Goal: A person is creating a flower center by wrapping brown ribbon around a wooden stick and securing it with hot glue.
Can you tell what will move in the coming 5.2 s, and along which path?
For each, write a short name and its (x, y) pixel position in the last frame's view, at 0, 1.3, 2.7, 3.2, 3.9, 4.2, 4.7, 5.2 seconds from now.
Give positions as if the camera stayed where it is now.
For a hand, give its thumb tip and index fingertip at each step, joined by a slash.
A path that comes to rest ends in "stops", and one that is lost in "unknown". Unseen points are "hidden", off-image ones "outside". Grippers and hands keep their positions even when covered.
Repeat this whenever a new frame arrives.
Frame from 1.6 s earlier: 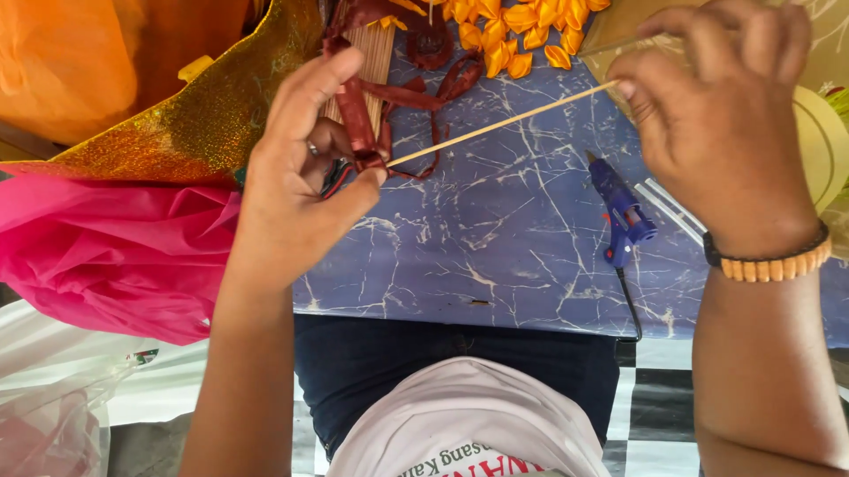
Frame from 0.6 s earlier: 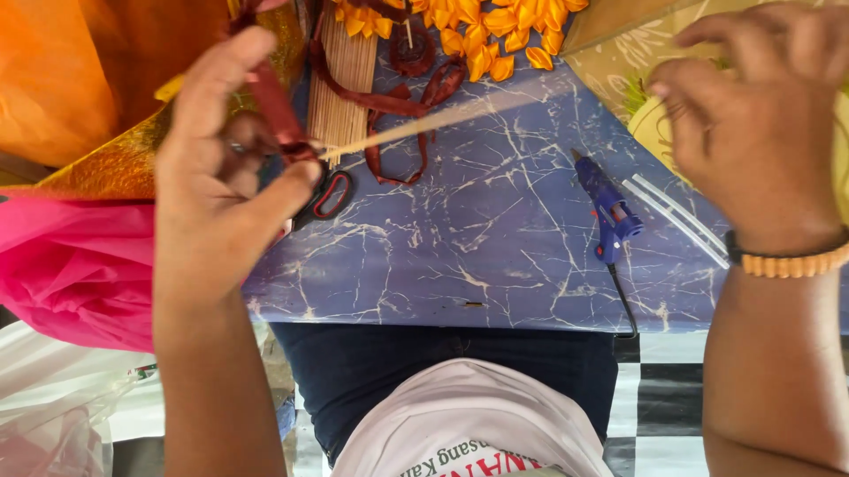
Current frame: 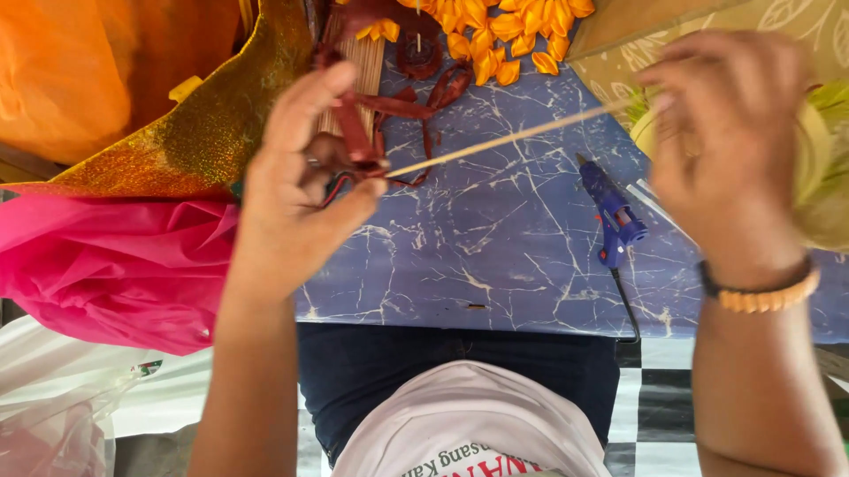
thin wooden stick: (520, 135) (556, 137) (504, 195) (545, 178) (518, 162) (483, 118) (568, 152) (570, 195)
reddish-brown ribbon: (352, 127) (387, 131) (436, 146) (436, 148) (418, 136) (363, 119) (418, 136) (413, 148)
blue hot glue gun: (610, 203) (612, 203) (536, 187) (529, 217) (557, 214) (596, 165) (557, 155) (557, 155)
left hand: (379, 183)/(349, 73) (417, 196)/(379, 76) (453, 219)/(442, 97) (450, 214)/(444, 90) (414, 198)/(418, 78) (387, 177)/(348, 54) (444, 203)/(407, 83) (454, 222)/(396, 97)
right hand: (647, 98)/(631, 94) (592, 232)/(619, 215) (516, 202)/(568, 232) (514, 232)/(576, 255) (540, 229)/(568, 239) (581, 182)/(601, 201) (548, 202)/(551, 191) (481, 212)/(481, 211)

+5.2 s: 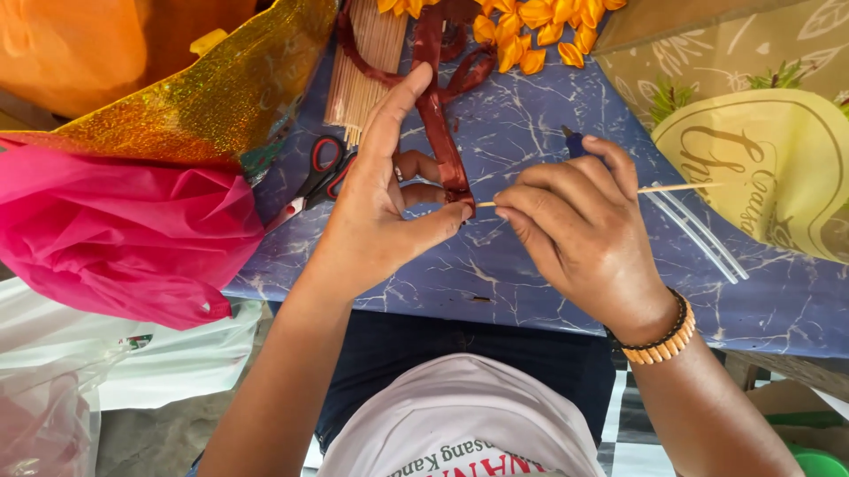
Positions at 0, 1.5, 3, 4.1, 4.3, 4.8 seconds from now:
thin wooden stick: (597, 193) (633, 191) (659, 161) (647, 147) stops
reddish-brown ribbon: (438, 133) (433, 168) (460, 134) (443, 135) stops
left hand: (473, 213)/(425, 77) (430, 118)/(433, 126) (461, 133)/(437, 158) (431, 108)/(432, 88) (425, 124)/(449, 104) (439, 174)/(447, 97)
right hand: (503, 205)/(502, 204) (497, 231)/(497, 237) (495, 177)/(491, 191) (479, 171)/(488, 186) (478, 168)/(489, 183) (480, 162)/(493, 181)

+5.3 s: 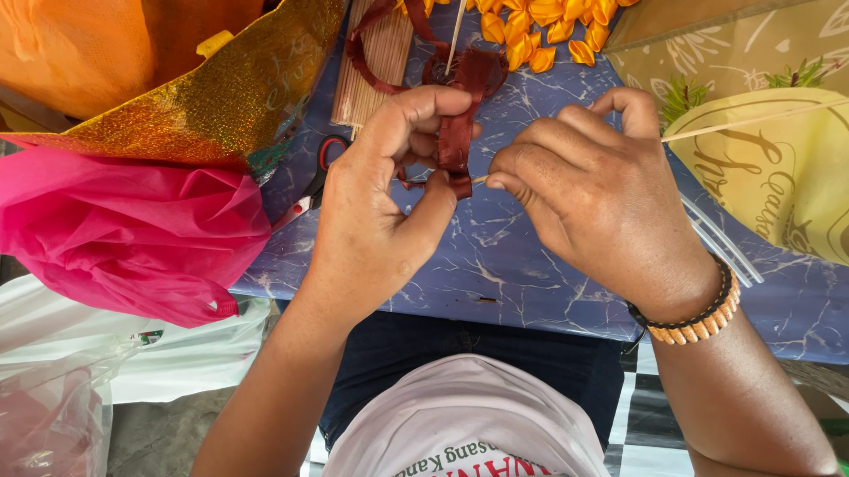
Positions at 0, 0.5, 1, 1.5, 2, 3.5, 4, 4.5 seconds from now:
thin wooden stick: (666, 138) (668, 128) (669, 125) (671, 118) (682, 92) (619, 120) (614, 132) (556, 89)
reddish-brown ribbon: (455, 136) (458, 138) (464, 141) (460, 134) (457, 113) (446, 126) (450, 132) (403, 95)
left hand: (443, 174)/(464, 105) (447, 186)/(466, 116) (462, 202)/(472, 126) (470, 188)/(464, 121) (477, 184)/(459, 135) (475, 188)/(429, 43) (474, 191)/(437, 61) (438, 157)/(378, 7)
right hand: (495, 159)/(505, 177) (496, 154)/(512, 173) (501, 152)/(516, 171) (498, 148)/(517, 163) (495, 150)/(508, 158) (587, 172)/(601, 145) (589, 196)/(613, 199) (583, 190)/(608, 207)

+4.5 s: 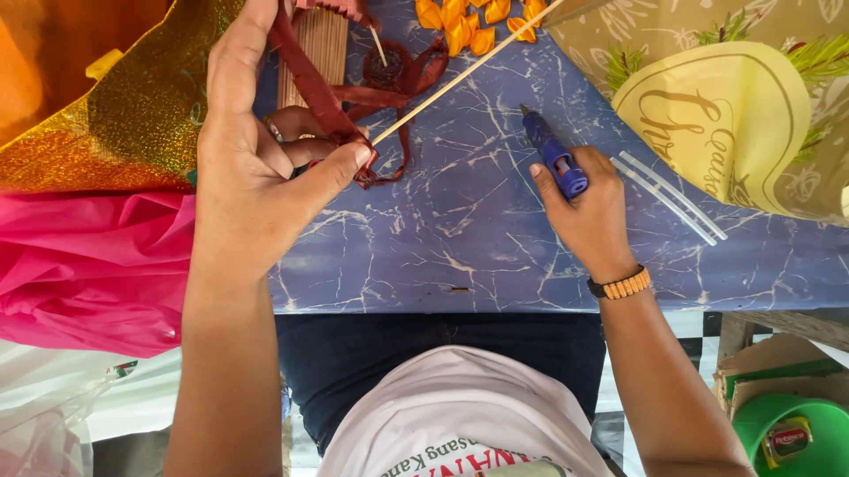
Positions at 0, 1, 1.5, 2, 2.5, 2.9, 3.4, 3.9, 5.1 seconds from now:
thin wooden stick: (471, 68) (520, 117) (510, 149) (521, 151) (523, 159) (522, 161) (463, 111) (495, 125) (573, 171)
reddish-brown ribbon: (316, 90) (380, 125) (402, 136) (404, 136) (402, 136) (406, 135) (333, 109) (351, 117) (397, 162)
blue hot glue gun: (553, 151) (566, 204) (496, 163) (495, 179) (500, 202) (501, 214) (539, 176) (553, 159) (504, 140)
left hand: (368, 150)/(268, 1) (410, 185)/(363, 57) (430, 200)/(399, 66) (431, 205)/(403, 67) (426, 207)/(405, 69) (416, 200)/(411, 72) (374, 163)/(307, 37) (390, 181)/(328, 58) (377, 158)/(382, 83)
right hand: (536, 166)/(563, 181) (551, 231)/(559, 232) (481, 178)/(534, 202) (478, 188)/(545, 218) (487, 216)/(551, 238) (488, 228)/(550, 246) (533, 191)/(570, 212) (551, 170)/(573, 148) (447, 228)/(451, 233)

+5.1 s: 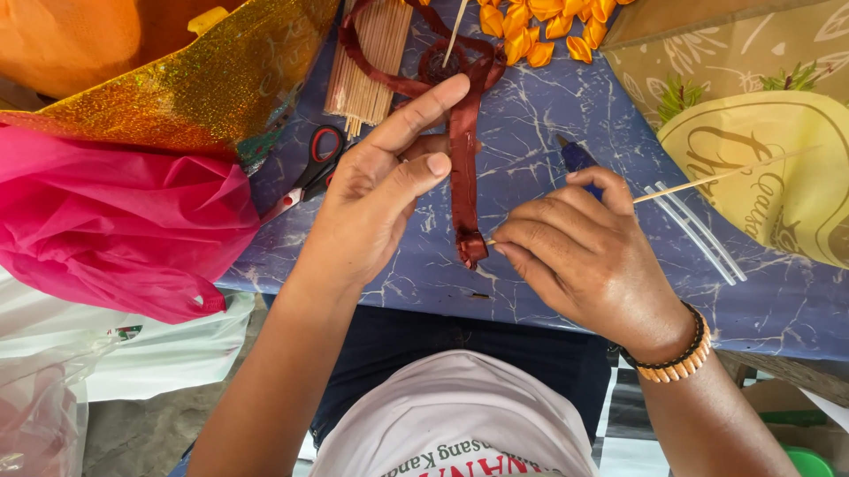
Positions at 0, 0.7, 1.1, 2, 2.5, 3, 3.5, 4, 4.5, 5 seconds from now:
thin wooden stick: (639, 199) (658, 196) (669, 189) (672, 184) (669, 170) (672, 155) (669, 147) (669, 144) (664, 154) (662, 147)
reddish-brown ribbon: (463, 166) (469, 151) (487, 158) (481, 154) (474, 148) (482, 148) (481, 146) (478, 144) (470, 138) (475, 148)
left hand: (449, 160)/(460, 86) (455, 191)/(472, 84) (463, 228)/(506, 102) (473, 211)/(490, 111) (458, 197)/(479, 108) (466, 210)/(489, 122) (483, 199)/(485, 120) (475, 195)/(482, 122) (475, 195)/(468, 114) (478, 194)/(473, 133)
right hand: (500, 237)/(502, 243) (509, 220)/(508, 227) (516, 202)/(511, 210) (508, 184)/(505, 196) (507, 179)/(505, 194) (511, 175)/(514, 191) (508, 168)/(517, 181) (503, 166)/(515, 182) stops

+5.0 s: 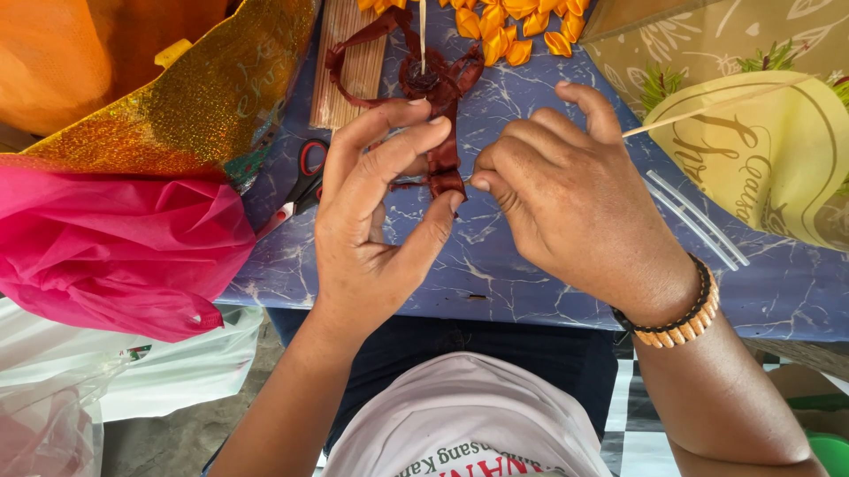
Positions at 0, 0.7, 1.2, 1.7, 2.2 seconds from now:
thin wooden stick: (631, 131) (657, 136) (699, 154) (690, 173) (619, 206)
reddish-brown ribbon: (444, 146) (472, 151) (505, 128) (511, 140) (450, 205)
left hand: (453, 192)/(439, 131) (410, 182)/(393, 118) (498, 13)/(536, 28) (333, 84)/(374, 71) (424, 221)/(435, 191)
right hand: (479, 168)/(494, 183) (507, 191)/(514, 200) (541, 205)/(543, 208) (528, 232)/(534, 237) (487, 254)/(486, 258)

